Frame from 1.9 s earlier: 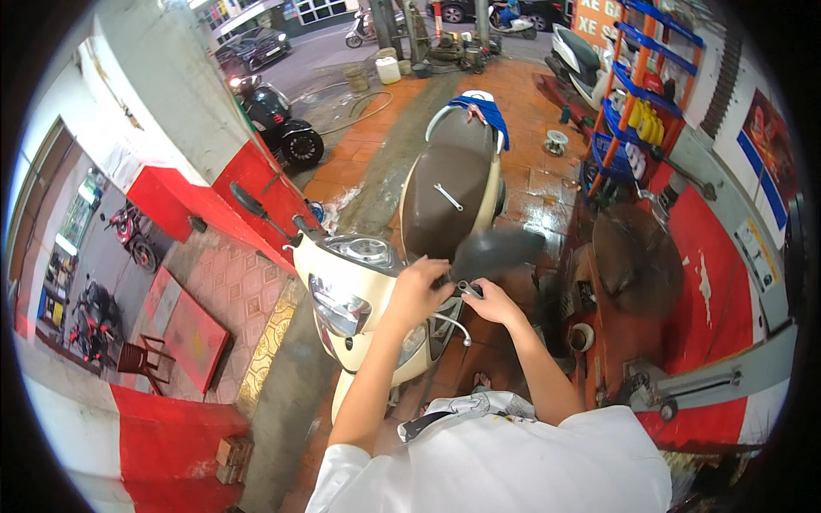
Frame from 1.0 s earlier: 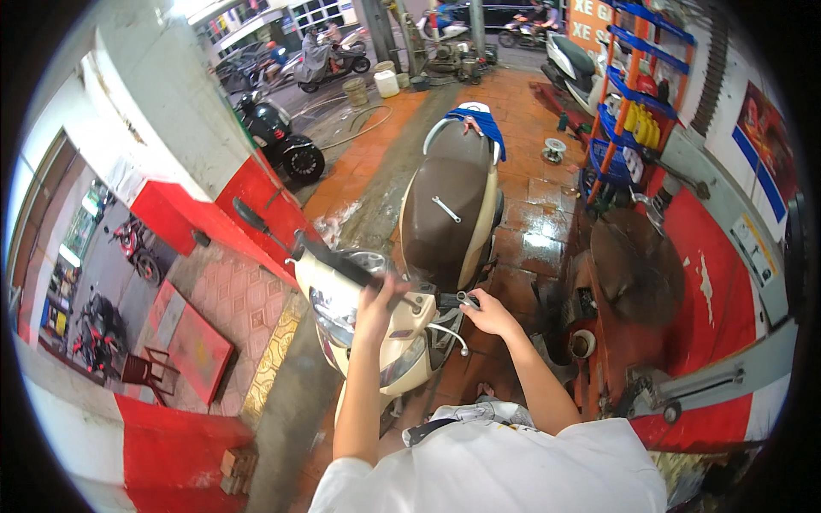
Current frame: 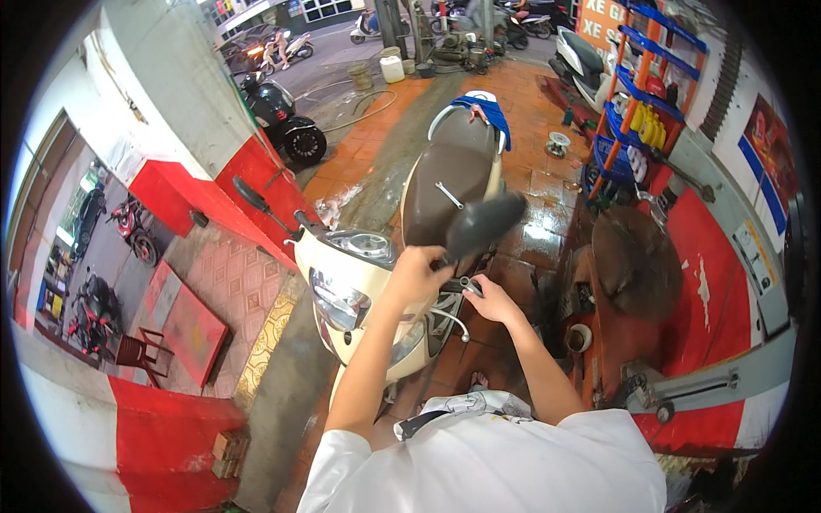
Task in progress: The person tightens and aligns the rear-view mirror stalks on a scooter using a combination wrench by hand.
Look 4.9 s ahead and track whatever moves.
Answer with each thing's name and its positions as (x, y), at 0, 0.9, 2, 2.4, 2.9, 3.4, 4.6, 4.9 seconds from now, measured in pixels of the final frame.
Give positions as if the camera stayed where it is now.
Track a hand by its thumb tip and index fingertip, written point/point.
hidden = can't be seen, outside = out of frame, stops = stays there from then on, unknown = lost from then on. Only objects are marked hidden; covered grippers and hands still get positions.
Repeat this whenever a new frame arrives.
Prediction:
black rear-view mirror with stalk: (480, 228) (348, 267) (427, 206) (455, 333) (309, 322) (311, 289) (452, 159) (436, 161)
silver combination wrench: (473, 289) (473, 291) (470, 290) (471, 291) (469, 291) (488, 288) (481, 198) (465, 193)
left hand: (448, 269)/(443, 265) (401, 274)/(407, 272) (436, 249)/(433, 252) (430, 306)/(435, 291) (370, 304)/(371, 305) (374, 299)/(381, 301) (435, 235)/(430, 234) (424, 236)/(421, 236)
right hand: (465, 293)/(472, 282) (466, 295)/(473, 284) (463, 294)/(469, 283) (464, 294)/(470, 283) (464, 295)/(470, 285) (464, 295)/(474, 295) (470, 190)/(471, 194) (457, 188)/(460, 190)

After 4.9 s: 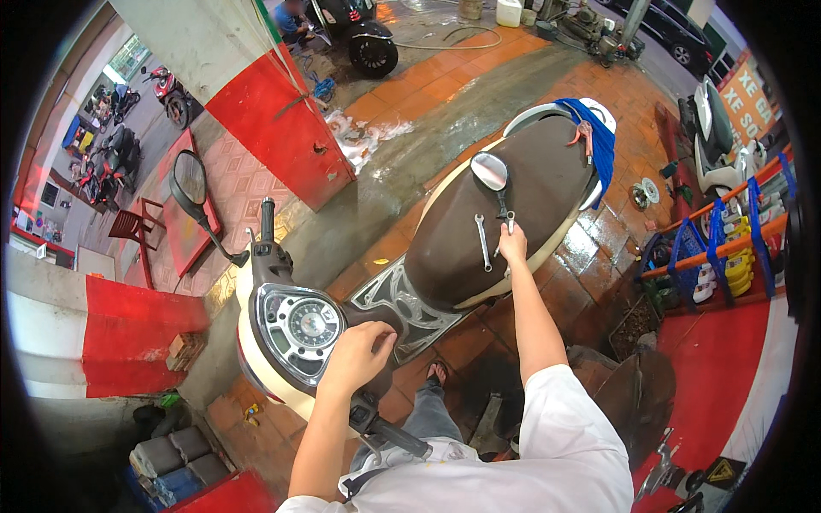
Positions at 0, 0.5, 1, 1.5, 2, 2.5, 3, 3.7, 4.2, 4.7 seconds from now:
silver combination wrench: (511, 233) (522, 236) (417, 288) (257, 343) (279, 241) (269, 234) (266, 234) (276, 229) (270, 229) (212, 263)
left hand: (392, 339)/(391, 333) (397, 341)/(395, 335) (362, 371)/(362, 361) (262, 254)/(257, 242) (266, 254)/(267, 245) (256, 249)/(269, 256) (243, 248)/(261, 252) (245, 241)/(261, 248) (245, 236)/(255, 243) (207, 266)/(226, 255)
right hand: (504, 224)/(508, 224) (520, 227)/(518, 234) (444, 239)/(453, 273) (242, 319)/(251, 338) (276, 253)/(284, 240) (269, 249)/(272, 236) (265, 251)/(267, 242) (273, 244)/(278, 232) (266, 242)/(267, 230) (200, 203)/(210, 229)

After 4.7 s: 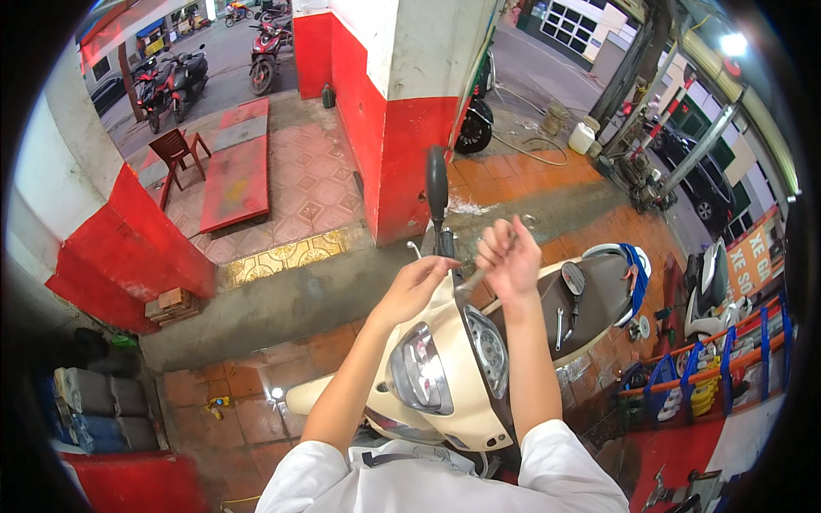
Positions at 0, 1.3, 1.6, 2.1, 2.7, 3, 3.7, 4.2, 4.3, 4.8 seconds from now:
black rear-view mirror with stalk: (437, 189) (437, 189) (437, 189) (437, 189) (437, 189) (437, 189) (437, 189) (399, 291) (405, 290) (395, 288)
silver combination wrench: (484, 269) (398, 282) (395, 275) (404, 272) (400, 281) (392, 283) (388, 289) hidden hidden hidden
left hand: (446, 265)/(451, 263) (402, 280)/(403, 293) (398, 279)/(403, 269) (414, 275)/(403, 274) (422, 283)/(391, 288) (419, 288)/(383, 295) (417, 292)/(376, 301) (376, 317)/(370, 307) (388, 317)/(379, 308) (373, 309)/(370, 311)
right hand: (515, 221)/(509, 244) (386, 345)/(376, 325) (450, 322)/(450, 297) (484, 332)/(485, 317) (429, 231)/(429, 239) (420, 228)/(426, 239) (409, 235)/(416, 240) (424, 232)/(428, 241) (426, 233)/(430, 242) (440, 223)/(442, 211)

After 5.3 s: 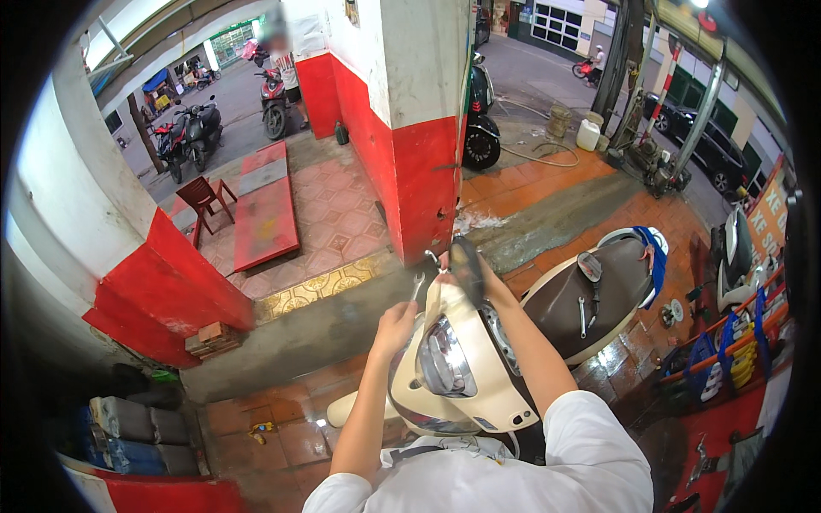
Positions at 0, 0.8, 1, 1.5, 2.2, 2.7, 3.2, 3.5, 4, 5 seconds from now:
black rear-view mirror with stalk: (467, 272) (474, 273) (489, 204) (458, 270) (500, 265) (388, 256) (410, 202) (484, 265) (506, 243) (480, 200)
silver combination wrench: (413, 298) (391, 313) (393, 312) (394, 311) (394, 315) (395, 312) (399, 306) (395, 315) (391, 321) (405, 327)
left hand: (413, 304)/(414, 309) (395, 319)/(392, 324) (399, 317)/(397, 322) (395, 320)/(391, 325) (397, 322)/(393, 326) (399, 320)/(396, 326) (406, 314)/(402, 318) (401, 324)/(397, 327) (397, 327)/(394, 329) (411, 333)/(407, 335)
right hand: (444, 274)/(445, 261) (441, 267)/(446, 255) (466, 220)/(462, 226) (431, 261)/(438, 253) (459, 253)/(461, 250) (409, 263)/(413, 250) (420, 236)/(429, 228) (454, 260)/(457, 253) (476, 230)/(475, 239) (471, 217)/(462, 219)

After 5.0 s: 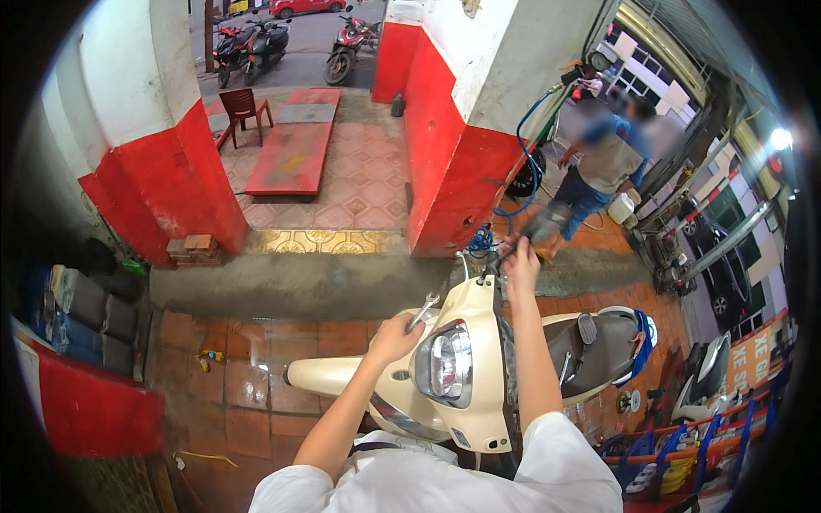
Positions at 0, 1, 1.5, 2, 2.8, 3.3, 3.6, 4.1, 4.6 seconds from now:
black rear-view mirror with stalk: (540, 228) (438, 234) (491, 203) (520, 309) (575, 295) (572, 344) (560, 342) (563, 344) (576, 343)
silver combination wrench: (418, 317) (420, 311) (427, 310) (429, 309) (505, 316) (566, 352) (559, 340) (558, 340) (562, 325)
left hand: (423, 326)/(415, 324) (423, 322)/(415, 321) (428, 320)/(420, 318) (431, 317)/(422, 318) (501, 330)/(499, 330) (563, 356)/(556, 354) (554, 346)/(550, 342) (551, 346)/(550, 340) (559, 336)/(557, 331)
right hand: (521, 239)/(511, 238) (450, 257)/(457, 244) (475, 229)/(476, 229) (497, 275)/(504, 289) (576, 334)/(581, 324) (567, 358)/(564, 361) (555, 351)/(559, 357) (556, 358)/(566, 360) (555, 346)/(554, 329)

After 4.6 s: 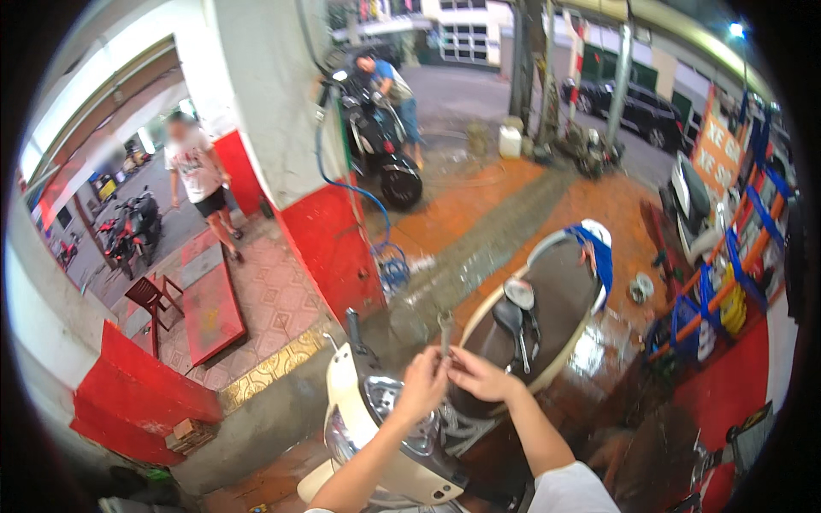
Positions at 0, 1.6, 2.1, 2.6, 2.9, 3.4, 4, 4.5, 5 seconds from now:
silver combination wrench: (444, 344) hidden hidden hidden hidden (426, 330) (441, 351) (436, 367) (423, 383)

